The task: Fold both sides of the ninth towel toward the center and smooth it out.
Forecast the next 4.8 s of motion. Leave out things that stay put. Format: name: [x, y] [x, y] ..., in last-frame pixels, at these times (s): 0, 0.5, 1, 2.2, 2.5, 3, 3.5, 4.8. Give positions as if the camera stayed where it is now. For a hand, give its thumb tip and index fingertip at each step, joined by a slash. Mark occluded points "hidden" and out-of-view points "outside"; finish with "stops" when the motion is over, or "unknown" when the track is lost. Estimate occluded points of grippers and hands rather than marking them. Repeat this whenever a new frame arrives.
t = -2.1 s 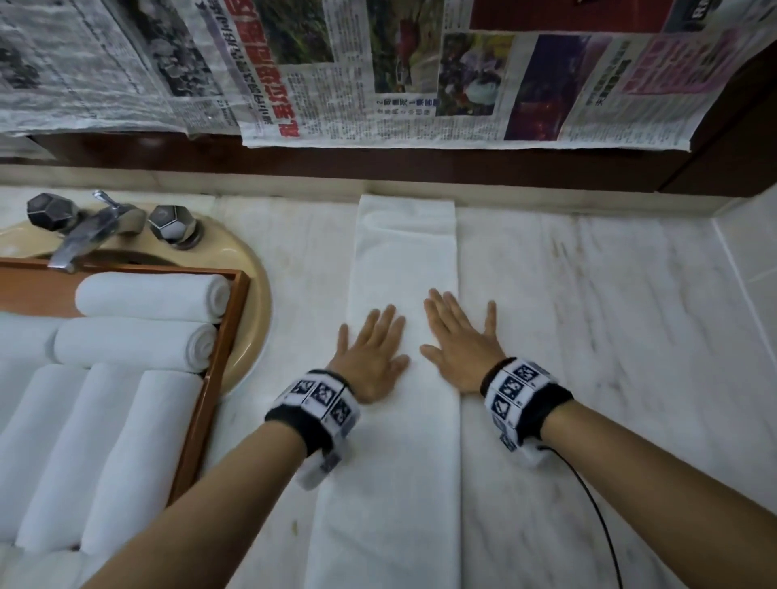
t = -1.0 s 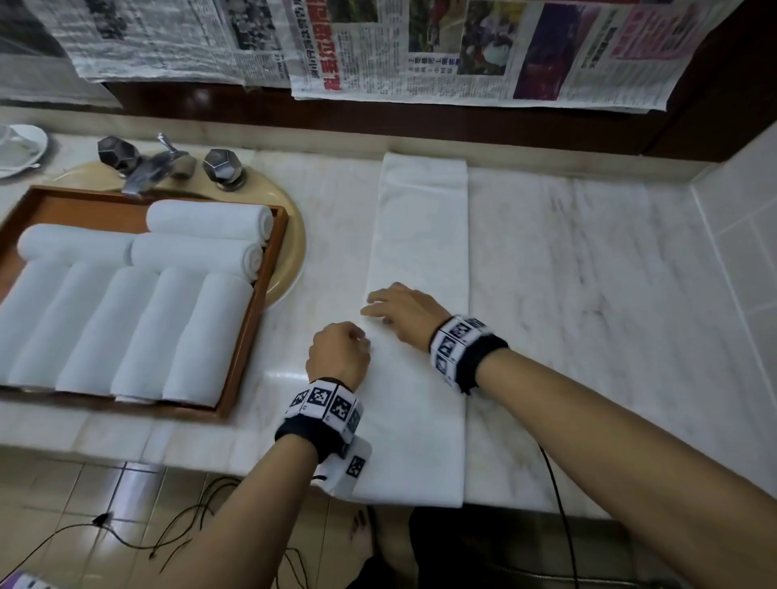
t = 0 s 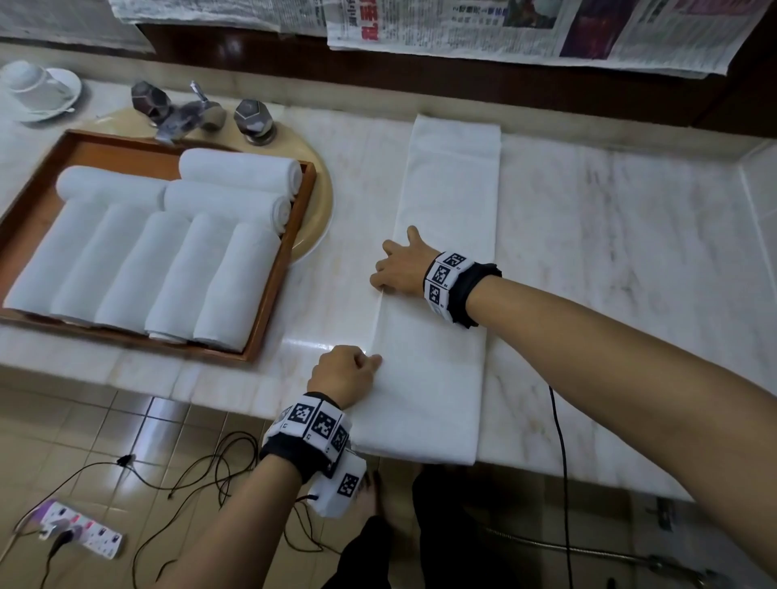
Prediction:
left hand: [377, 352]/[367, 374] [375, 391]/[356, 415] [374, 352]/[363, 365] [435, 263]/[432, 234] [435, 243]/[435, 213] [399, 278]/[392, 245] [397, 332]/[391, 294] [415, 358]/[404, 304]
right hand: [394, 274]/[389, 284] [389, 276]/[385, 281] [404, 290]/[388, 287] [446, 287]/[470, 253] [453, 259]/[473, 229] [465, 284]/[486, 255] [444, 351]/[465, 312] [427, 358]/[456, 316]

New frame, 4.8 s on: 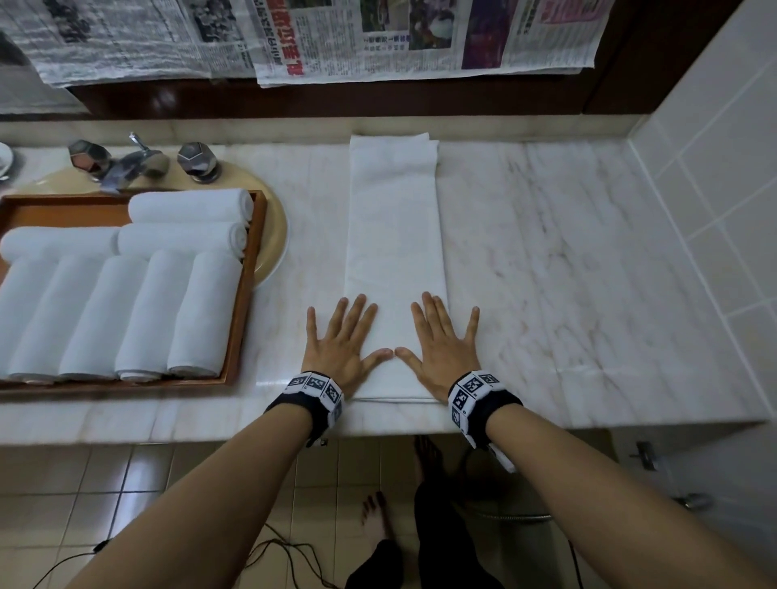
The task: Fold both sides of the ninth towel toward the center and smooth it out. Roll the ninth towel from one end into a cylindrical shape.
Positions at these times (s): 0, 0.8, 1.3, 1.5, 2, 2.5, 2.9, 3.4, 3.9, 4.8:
left hand: [388, 348]/[369, 303] [376, 314]/[343, 302] [409, 275]/[392, 250] [379, 264]/[366, 242] [386, 345]/[376, 307] [400, 401]/[400, 359] [374, 413]/[374, 391] [353, 402]/[359, 394] [351, 398]/[355, 389] [353, 385]/[364, 384]
right hand: [400, 347]/[419, 305] [429, 335]/[449, 296] [414, 346]/[431, 297] [416, 347]/[434, 294] [415, 359]/[422, 316] [408, 401]/[414, 354] [423, 408]/[421, 388] [439, 398]/[431, 391] [442, 393]/[436, 390] [449, 412]/[442, 407]

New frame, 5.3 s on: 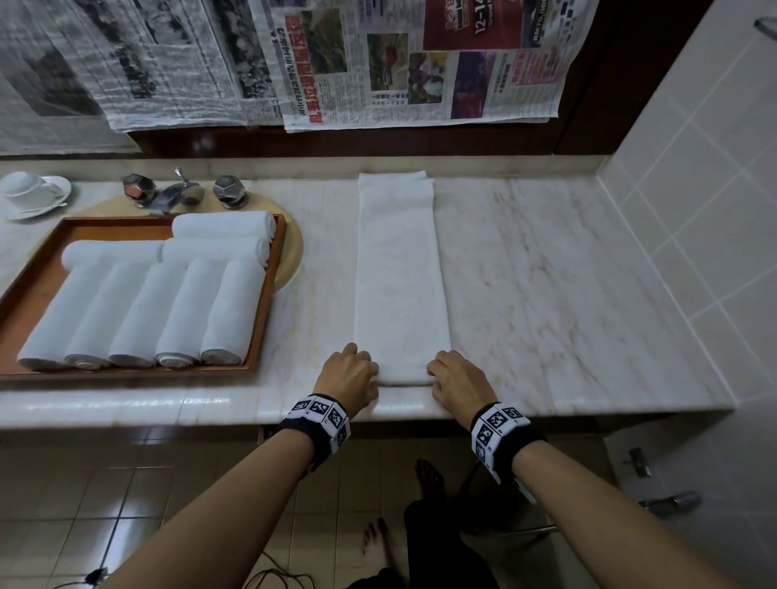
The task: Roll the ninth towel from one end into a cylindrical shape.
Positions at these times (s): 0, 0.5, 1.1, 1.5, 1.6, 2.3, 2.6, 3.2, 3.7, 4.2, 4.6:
left hand: [374, 377]/[369, 375] [374, 372]/[373, 368] [377, 385]/[378, 377] [366, 403]/[370, 391] [369, 390]/[375, 380] [381, 394]/[383, 384] [372, 393]/[377, 383] [384, 359]/[389, 359] [375, 392]/[384, 383] [379, 368]/[392, 361] [385, 369]/[401, 366]
right hand: [447, 404]/[439, 394] [444, 372]/[439, 369] [437, 416]/[436, 400] [441, 378]/[433, 375] [443, 370]/[431, 368] [432, 397]/[428, 383] [439, 380]/[428, 371] [436, 363]/[426, 361] [433, 377]/[420, 365] [431, 389]/[417, 372] [417, 400]/[412, 369]

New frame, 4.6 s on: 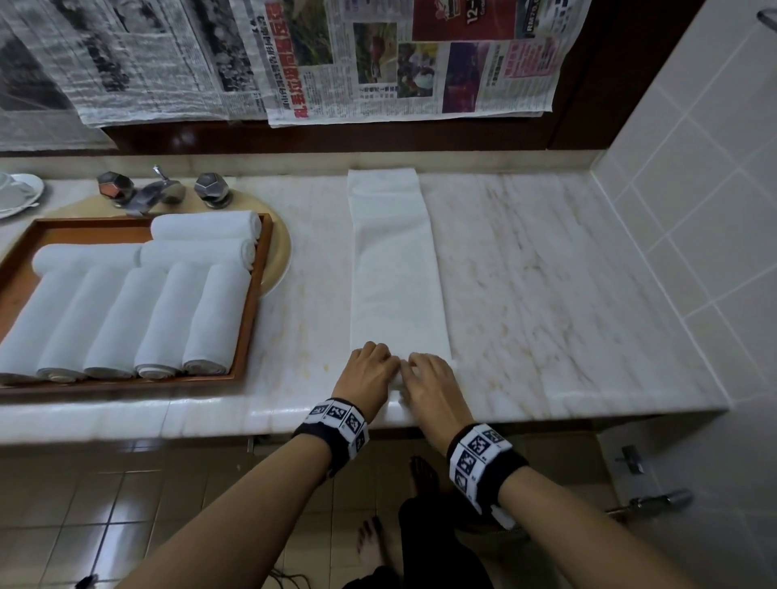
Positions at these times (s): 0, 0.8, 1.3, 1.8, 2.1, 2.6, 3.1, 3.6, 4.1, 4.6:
white hand towel: [395, 277] [392, 276] [393, 280] [392, 289] [392, 286] [394, 292] [395, 290] [397, 297] stops
left hand: [377, 376]/[393, 372] [387, 366]/[395, 356] [385, 358]/[392, 351] [383, 395]/[393, 373] [381, 366]/[394, 354] [379, 385]/[396, 367] [387, 385]/[401, 361] [387, 379]/[401, 360] [384, 391]/[402, 353] [386, 367]/[398, 343]
right hand: [410, 406]/[405, 375] [421, 371]/[407, 361] [422, 413]/[407, 367] [421, 379]/[404, 348] [418, 397]/[404, 366] [419, 397]/[413, 362] [416, 389]/[414, 359] [422, 368]/[413, 354] [422, 362]/[408, 343] [422, 362]/[407, 344]

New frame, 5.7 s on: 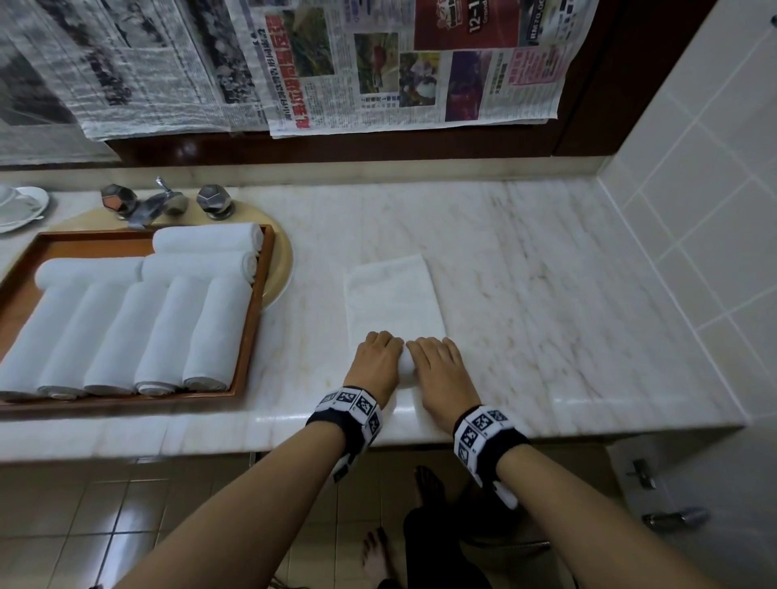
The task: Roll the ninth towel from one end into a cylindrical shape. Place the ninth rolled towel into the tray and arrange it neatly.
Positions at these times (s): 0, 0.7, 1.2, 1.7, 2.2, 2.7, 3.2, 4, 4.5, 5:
white hand towel: [396, 322] [396, 334] [394, 344] [396, 336] [395, 326] [398, 315] [373, 300] [102, 240] [136, 252] [126, 250]
left hand: [391, 360]/[402, 345] [394, 379]/[394, 361] [386, 404]/[391, 364] [383, 362]/[390, 332] [388, 348]/[387, 308] [399, 336]/[388, 290] [360, 314]/[361, 278] [88, 260]/[91, 227] [117, 263]/[133, 245] [71, 232]/[61, 236]
right hand: [430, 375]/[412, 350] [416, 389]/[409, 365] [409, 361]/[405, 355] [412, 378]/[406, 337] [411, 361]/[404, 311] [406, 334]/[404, 287] [366, 317]/[378, 284] [185, 278]/[210, 247] [188, 281]/[213, 251] [208, 279]/[258, 249]

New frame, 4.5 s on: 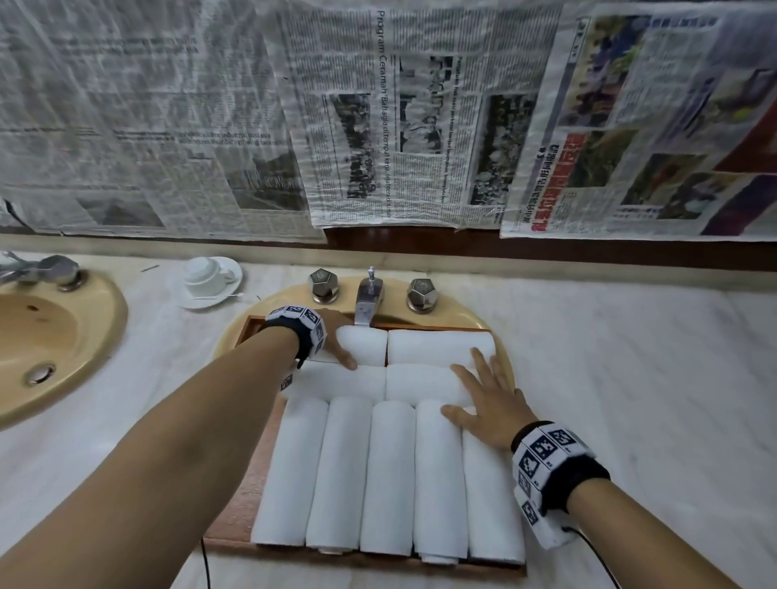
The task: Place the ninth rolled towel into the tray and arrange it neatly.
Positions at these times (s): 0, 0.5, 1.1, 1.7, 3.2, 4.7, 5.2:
white hand towel: [345, 345] [338, 343] [339, 349] [480, 376] [721, 391] stops
wooden tray of rolled towels: [368, 431] [368, 431] [373, 443] [559, 490] outside stops
left hand: [356, 370]/[351, 342] [312, 333]/[289, 329] [240, 408]/[217, 431] [386, 451]/[360, 467] [718, 461]/[679, 439] [767, 495]/[732, 443] outside/[746, 450]
right hand: [444, 407]/[453, 365] [460, 403]/[503, 367] [473, 423]/[490, 419] [676, 460]/[656, 451] outside/[773, 450] outside outside

